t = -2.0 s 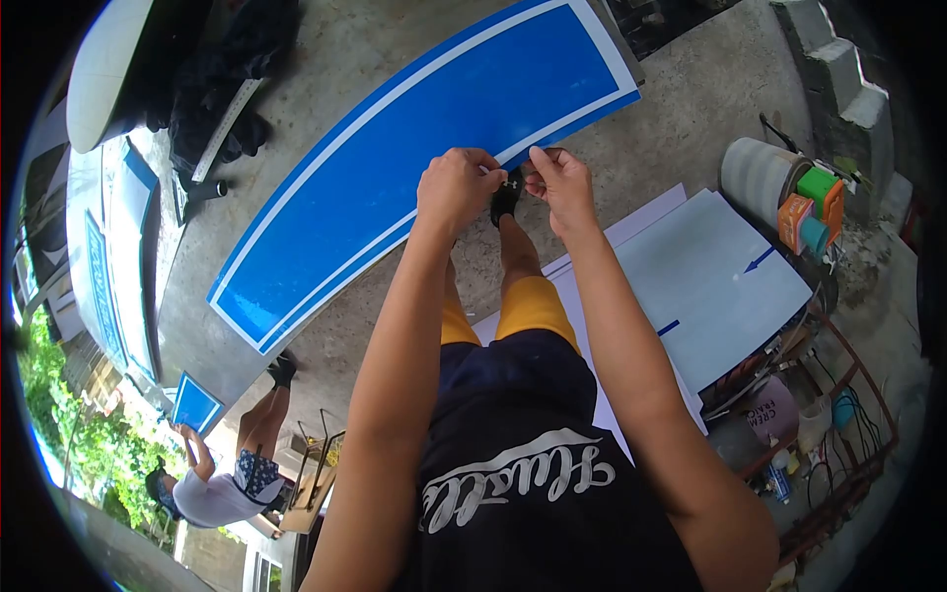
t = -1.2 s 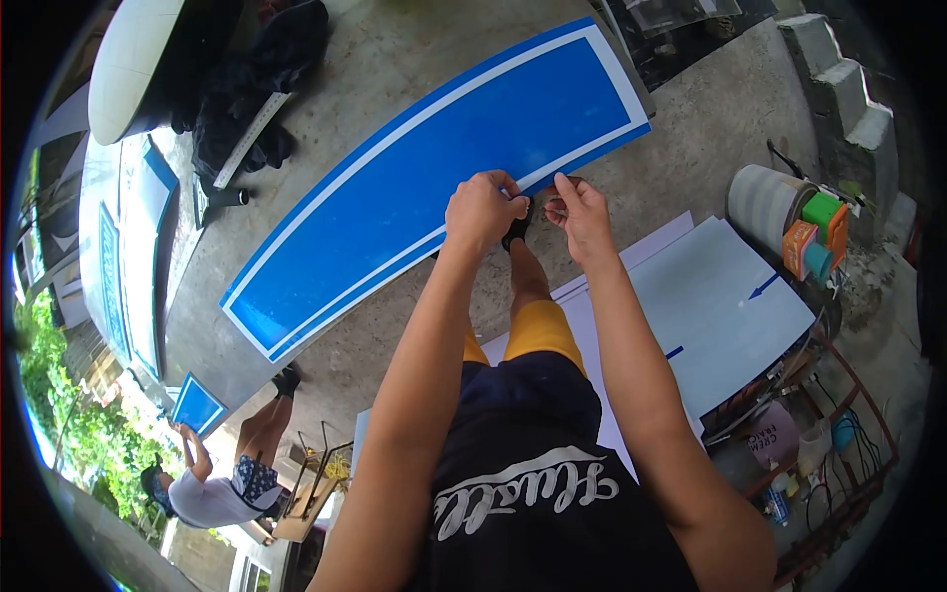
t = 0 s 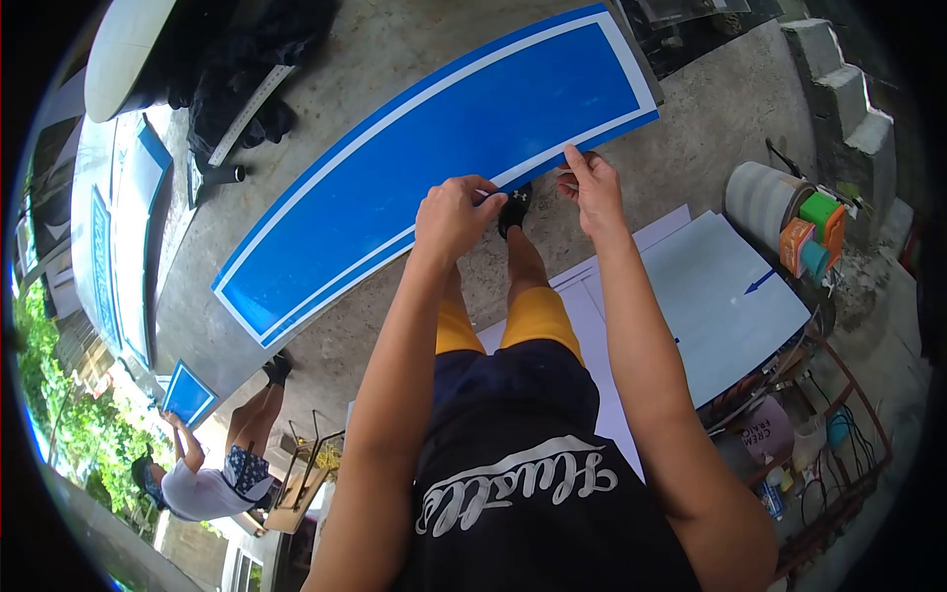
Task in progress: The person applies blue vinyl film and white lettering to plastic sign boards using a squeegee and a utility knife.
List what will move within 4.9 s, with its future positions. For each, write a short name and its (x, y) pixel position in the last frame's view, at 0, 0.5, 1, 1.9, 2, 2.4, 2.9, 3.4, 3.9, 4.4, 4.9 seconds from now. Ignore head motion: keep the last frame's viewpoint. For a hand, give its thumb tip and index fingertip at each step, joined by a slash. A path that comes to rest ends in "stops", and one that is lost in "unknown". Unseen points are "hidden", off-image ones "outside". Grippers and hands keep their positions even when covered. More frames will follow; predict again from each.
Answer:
long blue sign board with white border: (428, 154) (425, 154) (426, 156) (418, 164) (418, 164) (417, 167) (412, 166) (402, 173) (380, 178) (374, 188) (361, 202)
left hand: (501, 196)/(489, 194) (520, 187)/(506, 188) (493, 185)/(477, 184) (473, 206)/(456, 206) (472, 206)/(457, 206) (472, 206)/(457, 209) (474, 206)/(456, 205) (460, 213)/(442, 210) (436, 220)/(423, 211) (381, 243)/(374, 243) (330, 295)/(325, 295)
right hand: (570, 145)/(566, 160) (567, 146)/(566, 161) (566, 147)/(565, 161) (556, 152)/(559, 162) (554, 152)/(558, 162) (558, 149)/(559, 162) (507, 175)/(511, 192) (481, 190)/(485, 204) stops

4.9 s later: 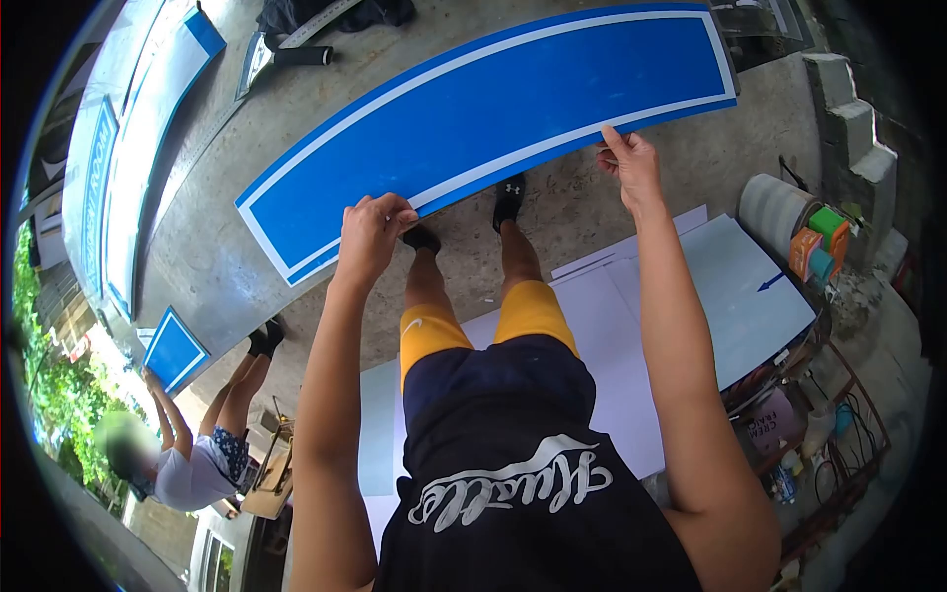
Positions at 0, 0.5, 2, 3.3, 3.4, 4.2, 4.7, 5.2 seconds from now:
long blue sign board with white border: (478, 111) (461, 123) (460, 125) (464, 126) (463, 126) (460, 128) stops
right hand: (604, 128)/(605, 141) (604, 127)/(605, 141) (605, 128)/(603, 138) (568, 139)/(567, 156) (558, 142)/(556, 160) (510, 160)/(506, 187) (488, 171)/(482, 200) (449, 189)/(450, 217)

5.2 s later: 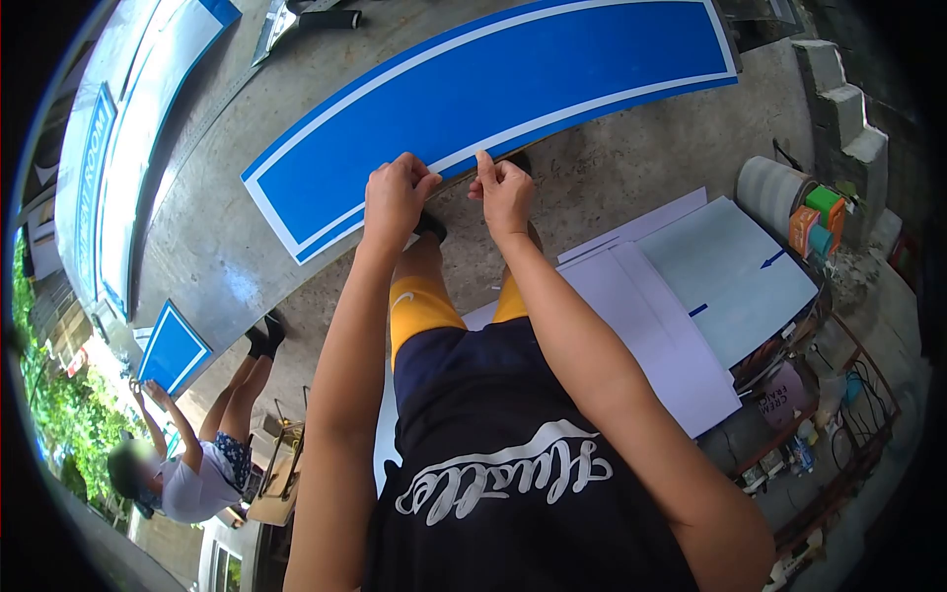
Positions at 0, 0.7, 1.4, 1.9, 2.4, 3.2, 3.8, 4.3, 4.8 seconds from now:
long blue sign board with white border: (482, 95) (465, 97) (446, 105) (424, 115) (417, 121) (413, 123) stops
left hand: (434, 177)/(419, 177) (434, 179)/(420, 178) (383, 208)/(369, 205) (328, 240)/(320, 238) (310, 251)/(302, 251) stops
right hand: (479, 151)/(478, 181) (469, 153)/(477, 184) (448, 165)/(466, 191) stops

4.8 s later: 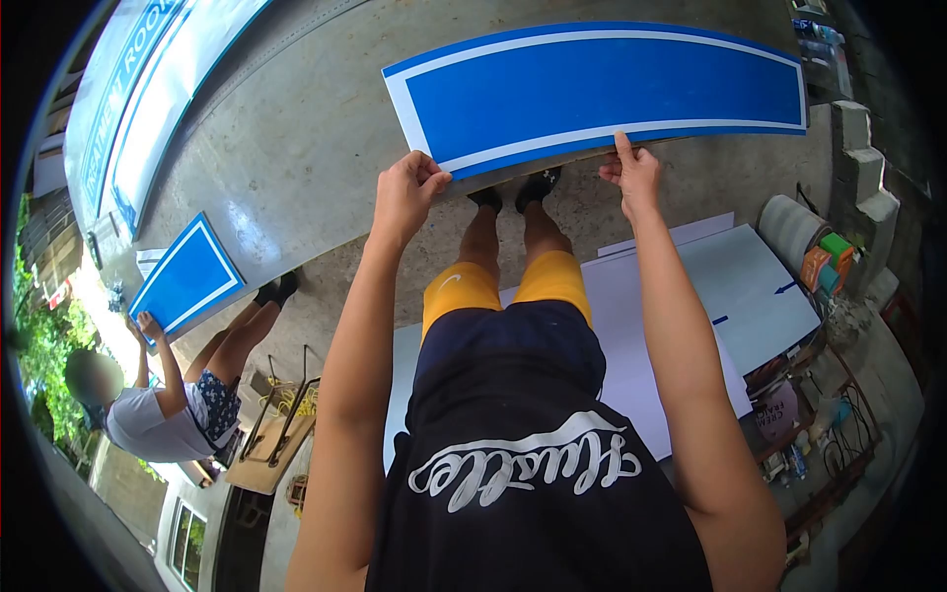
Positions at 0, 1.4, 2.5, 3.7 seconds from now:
left hand: (446, 177)/(435, 177) (447, 175)/(434, 174) (428, 183)/(414, 181) (395, 200)/(387, 200)
right hand: (618, 133)/(614, 152) (500, 154)/(519, 173) (446, 172)/(486, 185) (423, 180)/(469, 189)

